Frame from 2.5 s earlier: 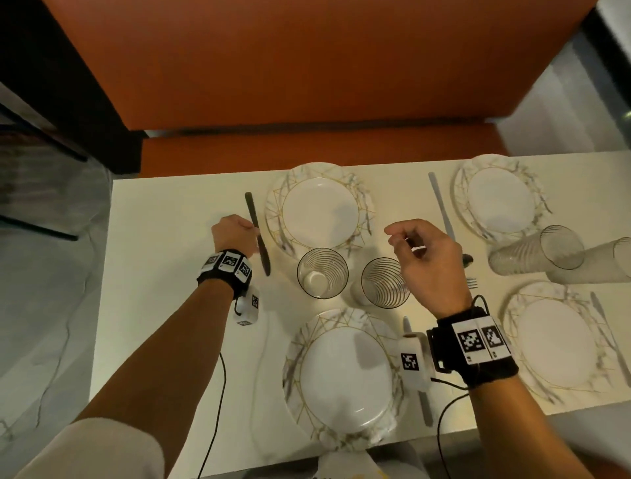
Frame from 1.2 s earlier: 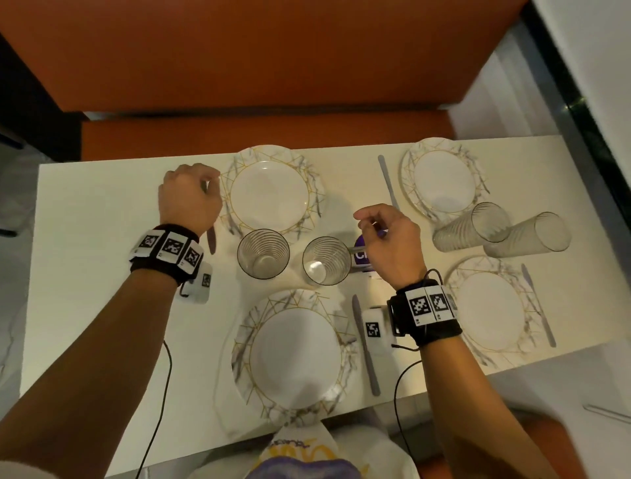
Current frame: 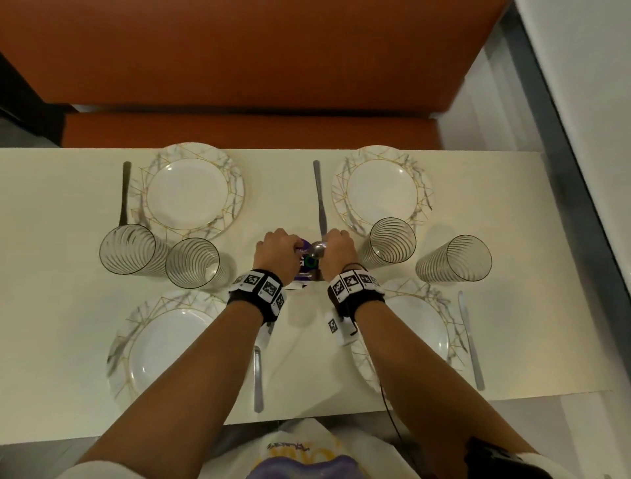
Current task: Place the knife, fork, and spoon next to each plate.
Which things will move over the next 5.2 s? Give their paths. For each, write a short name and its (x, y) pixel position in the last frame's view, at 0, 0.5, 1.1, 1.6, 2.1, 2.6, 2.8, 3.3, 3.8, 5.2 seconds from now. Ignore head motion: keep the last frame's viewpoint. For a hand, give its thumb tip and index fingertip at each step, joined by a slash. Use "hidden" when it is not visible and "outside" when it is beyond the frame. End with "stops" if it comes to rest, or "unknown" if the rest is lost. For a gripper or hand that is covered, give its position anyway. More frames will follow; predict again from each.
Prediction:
metal spoon: hidden hidden (291, 292) (280, 355) (282, 359) (276, 356) (275, 355) (274, 359) hidden (276, 359)
metal spoon: hidden hidden hidden hidden hidden hidden hidden hidden (278, 354) (488, 338)
metal spoon: (310, 250) (295, 213) (281, 298) (227, 358) (222, 360) (227, 359) (226, 358) (228, 356) (268, 359) (441, 336)
left hand: (296, 249)/(301, 246) (293, 212)/(297, 215) (283, 300)/(280, 296) (229, 354)/(230, 353) (223, 356)/(224, 355) (224, 355)/(228, 355) (222, 356)/(226, 355) (224, 360)/(229, 353) (272, 358)/(271, 351) (444, 338)/(438, 335)
right hand: (327, 255)/(327, 240) (312, 181)/(317, 169) (296, 276)/(299, 281) (282, 338)/(287, 345) (285, 346)/(286, 328) (273, 359)/(280, 337) (271, 360)/(279, 336) (271, 360)/(276, 337) (276, 348)/(282, 346) (488, 335)/(487, 334)

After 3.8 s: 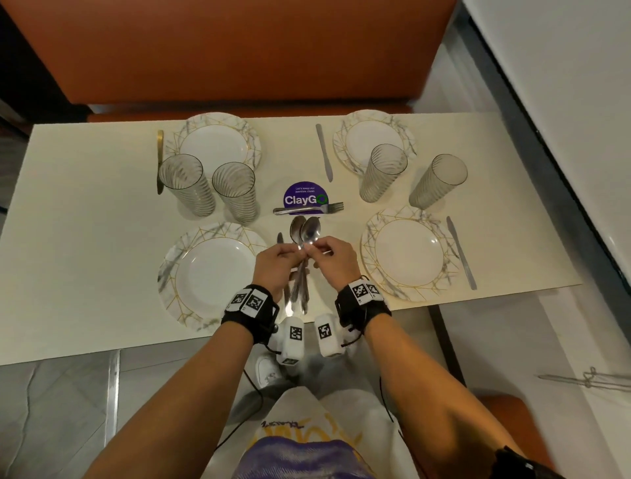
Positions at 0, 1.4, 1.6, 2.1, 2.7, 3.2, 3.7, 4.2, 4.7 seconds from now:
metal spoon: (307, 252) (476, 251) stops
metal spoon: (299, 257) (436, 240) (434, 240) (427, 237) (339, 190) (329, 172) (336, 177) (337, 184) (338, 186)
left hand: (303, 253)/(300, 252) (439, 240)/(434, 239) (438, 240)/(431, 240) (428, 236)/(427, 237) (330, 191)/(321, 185) (327, 170)/(327, 162) (312, 153)/(314, 147) (306, 144)/(310, 144) (308, 146)/(308, 148)
right hand: (306, 245)/(309, 248) (474, 248)/(474, 248) (475, 247)/(475, 247) (446, 214)/(445, 212) (372, 182)/(371, 181) (333, 192)/(334, 189) (341, 190)/(340, 191) (344, 196)/(344, 195) (345, 198)/(345, 196)

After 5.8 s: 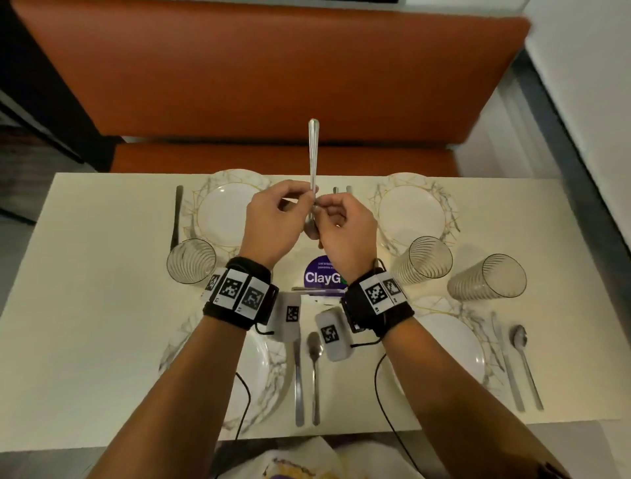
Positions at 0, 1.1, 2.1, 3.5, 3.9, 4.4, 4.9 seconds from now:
metal spoon: (313, 183) (156, 220) hidden (158, 218) stops
metal fork: hidden hidden hidden hidden (302, 278) (150, 368) (145, 376)
metal fork: (320, 290) (320, 290) (320, 290) (343, 267) (311, 277) (228, 337) (224, 371)
left hand: (308, 193)/(314, 187) (152, 225)/(156, 228) (152, 173)/(157, 181) (348, 278)/(351, 281) (309, 273)/(318, 273) (150, 361)/(156, 356) (146, 366)/(144, 369)
right hand: (320, 210)/(320, 202) (218, 233)/(213, 228) (302, 246)/(297, 239) (368, 250)/(365, 246) (318, 251)/(311, 254) (219, 316)/(210, 310) (215, 349)/(206, 345)

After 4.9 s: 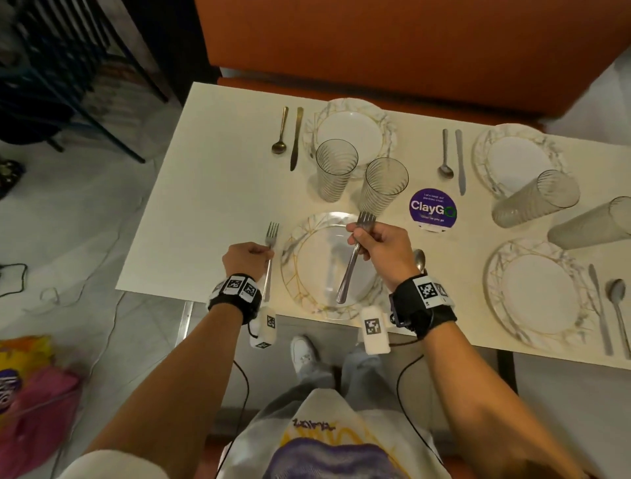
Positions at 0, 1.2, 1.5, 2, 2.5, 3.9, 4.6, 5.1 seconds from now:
metal fork: hidden hidden hidden (471, 281) (470, 292) stops
metal fork: hidden hidden hidden hidden hidden hidden outside (582, 181)
metal fork: (355, 257) (411, 267) (482, 272) (535, 281) (541, 292) (563, 213) (629, 145) (593, 147)
left hand: (273, 251)/(272, 253) (411, 254)/(406, 251) (479, 269)/(473, 258) (472, 281)/(477, 274) (474, 286)/(478, 286) (557, 194)/(547, 193) outside (601, 125)/(604, 129)
right hand: (358, 231)/(351, 226) (414, 240)/(412, 242) (482, 246)/(482, 248) (534, 254)/(530, 261) (540, 266)/(541, 271) (565, 226)/(564, 222) outside (581, 188)/(582, 188)

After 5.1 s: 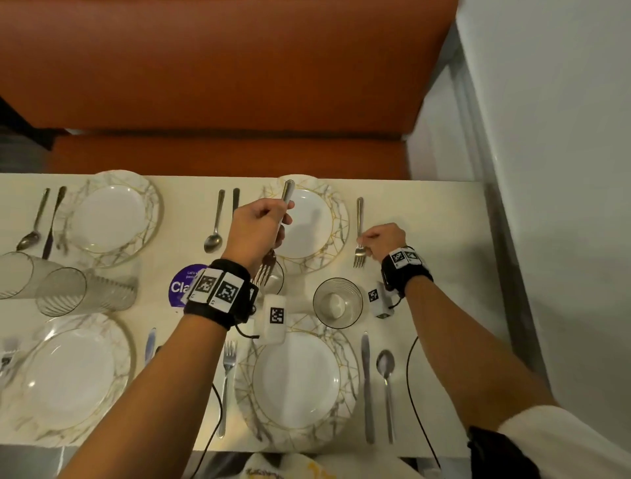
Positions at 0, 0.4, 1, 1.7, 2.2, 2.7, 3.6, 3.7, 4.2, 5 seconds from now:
metal fork: (276, 232) (273, 233) (268, 235) (199, 276) (111, 317) (166, 235) (175, 220) stops
left hand: (282, 205)/(292, 207) (279, 206)/(289, 207) (272, 211)/(283, 209) (193, 259)/(198, 250) (95, 298)/(106, 307) (140, 314)/(143, 316) (139, 314)/(142, 315) (136, 314)/(140, 314) (92, 316)/(94, 323) (29, 304)/(14, 246)
right hand: (358, 242)/(359, 242) (357, 231)/(360, 233) (362, 230)/(364, 233) (245, 237)/(241, 234) (112, 322)/(112, 320) (173, 239)/(163, 244) (175, 223)/(180, 229) (173, 219)/(177, 226) (124, 219)/(122, 222) (0, 314)/(39, 265)

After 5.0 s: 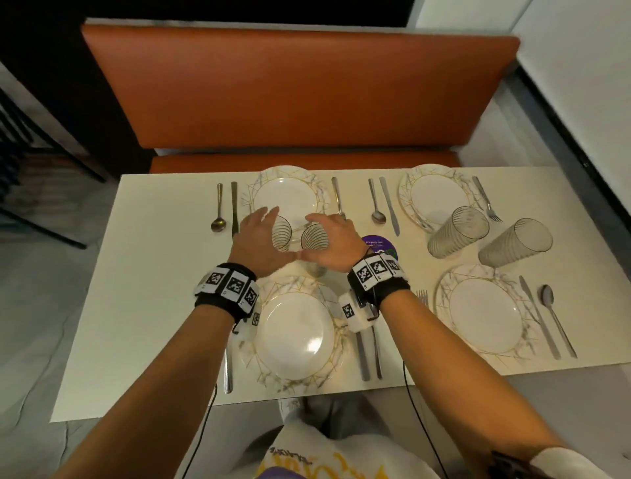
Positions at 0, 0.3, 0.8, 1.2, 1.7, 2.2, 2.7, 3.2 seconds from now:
ribbed drinking glass: (279, 237) (264, 239) (250, 240) stops
ribbed drinking glass: (315, 244) (325, 253) (339, 257) stops
ribbed drinking glass: (457, 232) (457, 232) (457, 232) (457, 232) (457, 232) (465, 227) (440, 230) (437, 231)
ribbed drinking glass: (516, 243) (516, 243) (516, 243) (516, 243) (516, 243) (512, 241) (526, 246) (530, 247)
left hand: (296, 254)/(273, 209) (272, 252)/(256, 216) (257, 252)/(241, 216) (285, 234)/(264, 201) (448, 209)/(445, 191) (503, 240)/(484, 200) (472, 238)/(451, 210) (472, 238)/(445, 211)
right hand: (298, 254)/(308, 219) (313, 265)/(317, 232) (328, 270)/(334, 236) (340, 257)/(356, 224) (487, 216)/(491, 198) (515, 239)/(517, 208) (533, 240)/(536, 220) (533, 242)/(536, 225)

